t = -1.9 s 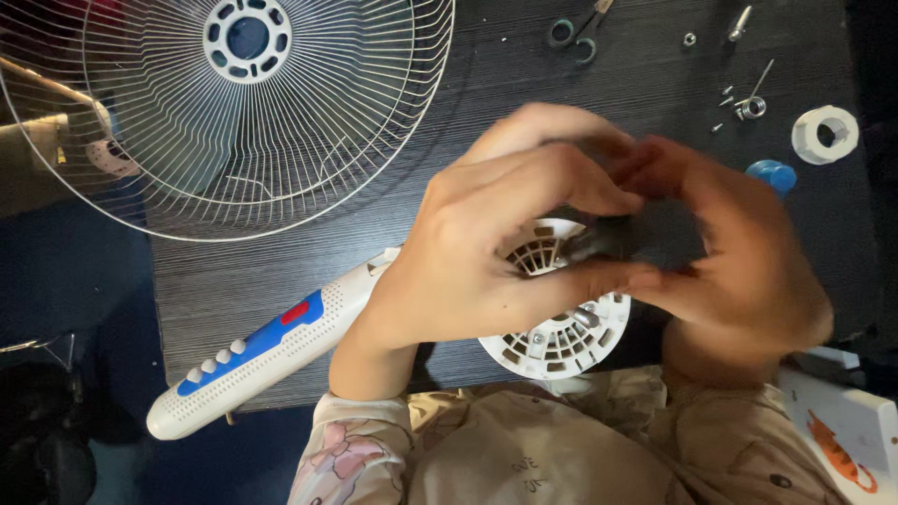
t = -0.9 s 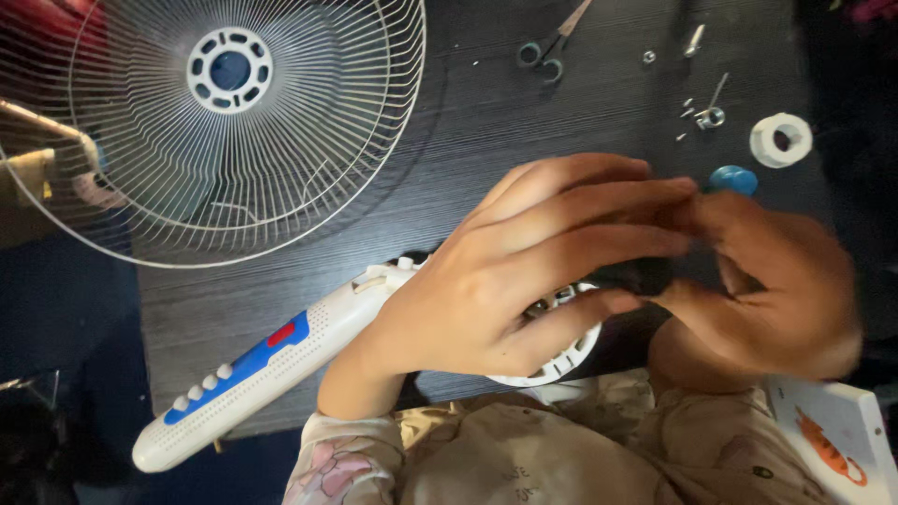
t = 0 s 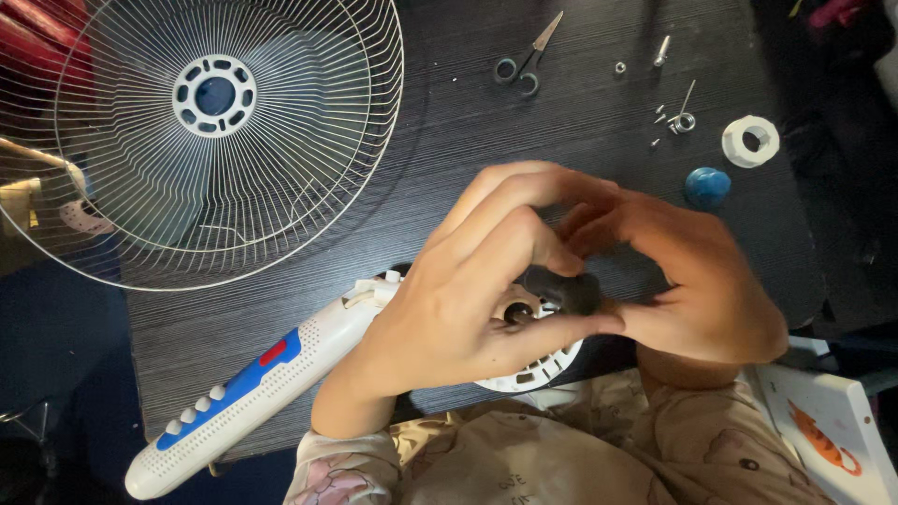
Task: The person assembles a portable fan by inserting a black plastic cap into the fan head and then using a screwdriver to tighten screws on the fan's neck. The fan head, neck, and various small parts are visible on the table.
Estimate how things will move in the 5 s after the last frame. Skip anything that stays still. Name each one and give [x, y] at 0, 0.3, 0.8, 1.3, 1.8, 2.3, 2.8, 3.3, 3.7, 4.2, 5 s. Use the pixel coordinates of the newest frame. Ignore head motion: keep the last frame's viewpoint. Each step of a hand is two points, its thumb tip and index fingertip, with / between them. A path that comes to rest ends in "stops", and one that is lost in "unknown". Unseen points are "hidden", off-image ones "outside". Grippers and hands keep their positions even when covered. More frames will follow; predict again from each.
black-handled screwdriver: [565, 290] [581, 294] [577, 297] [573, 301] [574, 307] [584, 290] [581, 289] [570, 284] [563, 284] [551, 281] [539, 264]
left hand: [615, 333]/[575, 256] [601, 338]/[614, 246] [601, 345]/[598, 266] [604, 346]/[596, 270] [610, 349]/[605, 273] [596, 326]/[600, 248] [595, 326]/[574, 256] [588, 320]/[561, 266] [578, 315]/[553, 259] [567, 301]/[543, 250] [567, 293]/[528, 229]
right hand: [592, 298]/[578, 245] [599, 297]/[588, 257] [592, 300]/[573, 243] [602, 301]/[576, 259] [600, 298]/[577, 262] [594, 291]/[585, 255] [602, 301]/[582, 260] [554, 291]/[552, 260] [536, 298]/[528, 266] [537, 322]/[529, 251] [636, 127]/[646, 117]

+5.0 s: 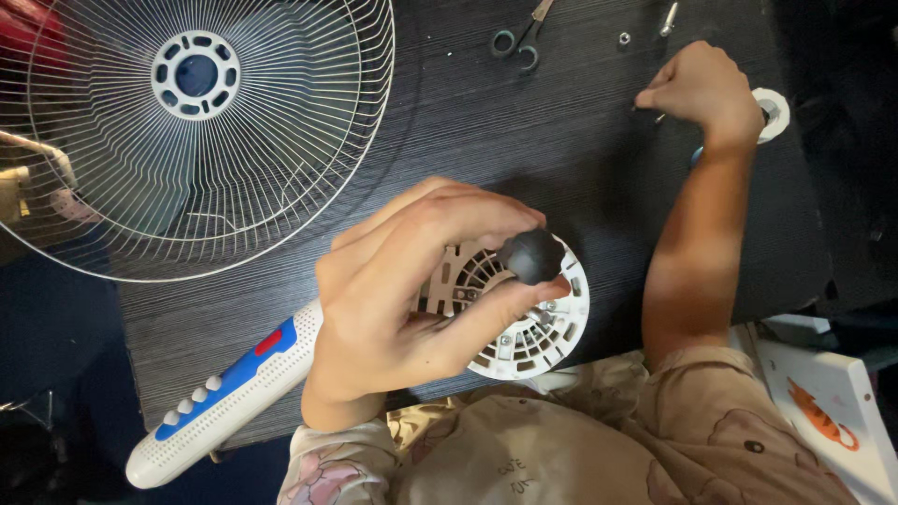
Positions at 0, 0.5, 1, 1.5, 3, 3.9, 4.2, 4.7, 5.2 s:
black-handled screwdriver: [530, 257] [498, 256] [519, 301] [640, 322] [620, 311] [633, 318] [651, 326] [640, 334] [609, 322]
left hand: [560, 286]/[518, 219] [528, 284]/[492, 222] [536, 340]/[517, 259] [623, 359]/[638, 294] [608, 340]/[632, 273] [632, 356]/[634, 288] [655, 355]/[645, 284] [634, 366]/[639, 261] [596, 369]/[648, 222]
right hand: [638, 102]/[649, 92] [668, 73]/[683, 68] [629, 271]/[617, 232] [679, 325]/[678, 270] [685, 332]/[673, 280] [683, 347]/[674, 307] [715, 397]/[705, 294] [667, 371]/[660, 317] [672, 342]/[665, 327]

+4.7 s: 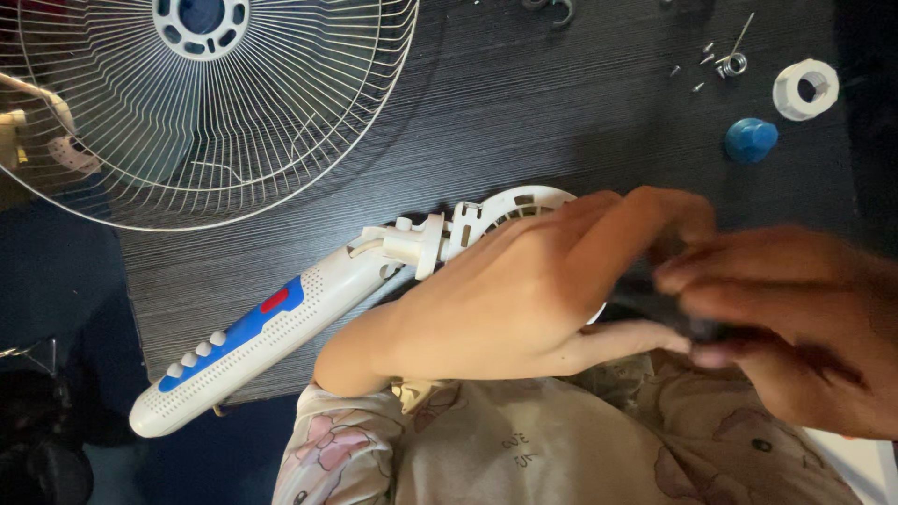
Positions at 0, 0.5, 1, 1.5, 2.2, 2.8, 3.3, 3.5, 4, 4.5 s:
black-handled screwdriver: [671, 309] [635, 296] [650, 296] [654, 300] [664, 294] [675, 297] [672, 244] [659, 215] [614, 221] [615, 230]
left hand: [666, 343]/[682, 227] [618, 345]/[689, 186] [651, 337]/[702, 153] [661, 346]/[736, 166] [647, 331]/[721, 176] [627, 323]/[703, 205] [646, 276]/[702, 197] [620, 264]/[652, 170] [562, 269]/[594, 178] [575, 273]/[610, 188]
right hand: [694, 350]/[693, 292] [700, 320]/[697, 303] [706, 379]/[706, 333] [687, 390]/[696, 331] [696, 372]/[705, 330] [710, 309]/[732, 304] [636, 286]/[641, 260] [619, 280]/[604, 264] [619, 284]/[597, 266] [613, 284]/[605, 275]

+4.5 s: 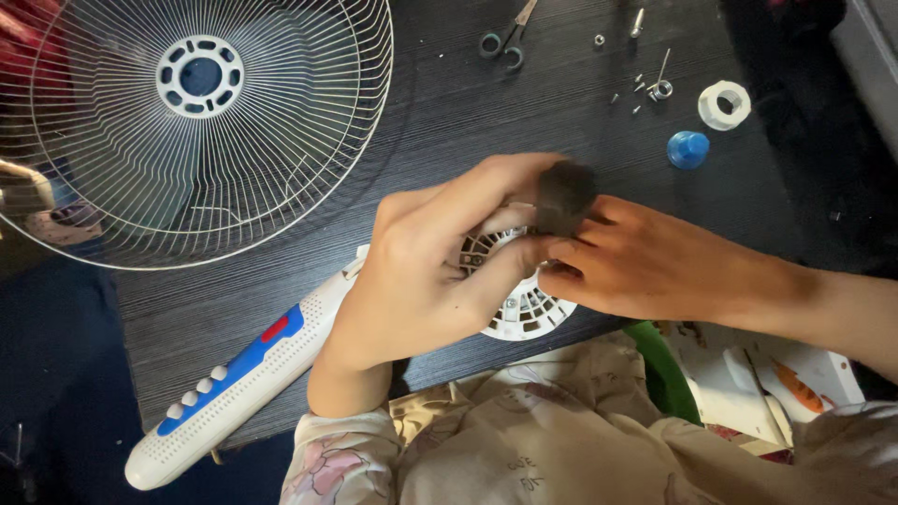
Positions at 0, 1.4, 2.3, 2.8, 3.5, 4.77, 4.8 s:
black-handled screwdriver: [563, 199] [532, 196] [535, 197] [520, 197] [505, 190] [495, 200] [496, 200]
left hand: [539, 243]/[553, 165] [539, 238]/[538, 176] [539, 239]/[537, 179] [528, 239]/[530, 168] [518, 233]/[510, 171] [498, 245]/[502, 173] [498, 246]/[503, 174]
right hand: [577, 279]/[569, 270] [570, 278]/[581, 265] [565, 276]/[571, 261] [585, 249]/[569, 226] [596, 130]/[605, 115] [606, 127]/[606, 115] [607, 126]/[607, 115]

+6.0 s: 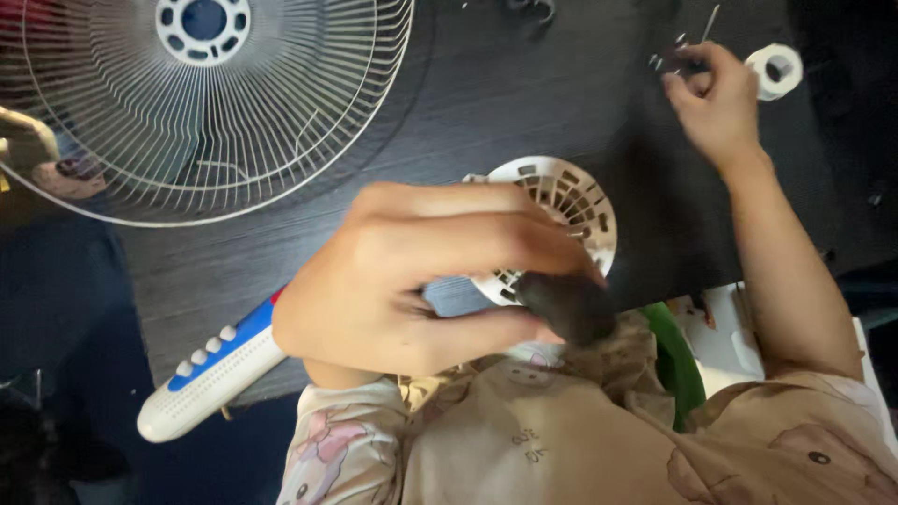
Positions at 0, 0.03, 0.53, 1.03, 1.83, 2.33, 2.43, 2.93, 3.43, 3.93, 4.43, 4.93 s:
black-handled screwdriver: [564, 304] [573, 310] [568, 264] [573, 259] [570, 257] [596, 253] [621, 270] [584, 288] [607, 340] [601, 298] [621, 289] [629, 294]
left hand: [545, 328]/[559, 258] [548, 335]/[572, 266] [553, 294]/[582, 236] [555, 290]/[583, 229] [546, 288]/[577, 228] [578, 290]/[596, 218] [589, 306]/[617, 240] [551, 312]/[571, 244] [540, 345]/[589, 302] [569, 320]/[580, 265] [573, 316]/[591, 250] [553, 303]/[590, 249]
right hand: [667, 78]/[678, 54] [670, 79]/[681, 57] [659, 169]/[668, 146] [668, 219]/[673, 198] [675, 225]/[680, 211] [658, 252]/[672, 242] [664, 266]/[685, 247] [574, 333]/[606, 265] [549, 392]/[624, 318] [616, 333]/[627, 259] [640, 322]/[658, 258] [651, 349]/[670, 270]

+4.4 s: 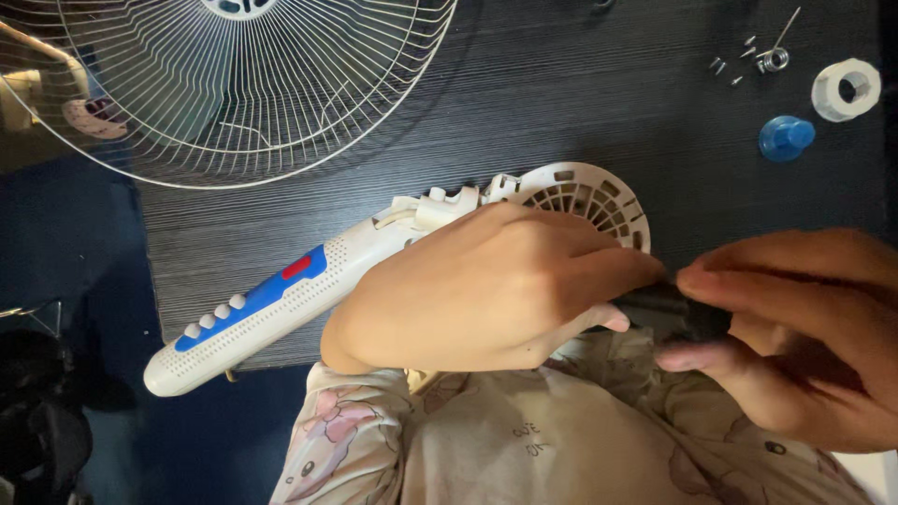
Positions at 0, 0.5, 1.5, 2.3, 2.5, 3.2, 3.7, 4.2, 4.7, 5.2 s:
black-handled screwdriver: [671, 311] [678, 317] [611, 314] [608, 318] [617, 324] [612, 315] [633, 329] [633, 335] [649, 319] [564, 279]
left hand: [616, 335]/[648, 268] [596, 318]/[649, 268] [605, 351]/[639, 278] [602, 361]/[609, 302] [615, 364]/[646, 295] [612, 365]/[639, 296] [607, 364]/[641, 297] [588, 354]/[649, 302] [611, 349]/[652, 285] [528, 300]/[568, 246]
right hand: [682, 345]/[717, 281] [687, 373]/[727, 295] [682, 378]/[654, 353] [688, 398]/[672, 351] [704, 406]/[686, 381] [671, 385]/[669, 358] [672, 363]/[659, 371] [687, 360]/[669, 372] [714, 358]/[734, 302] [568, 307]/[568, 285]

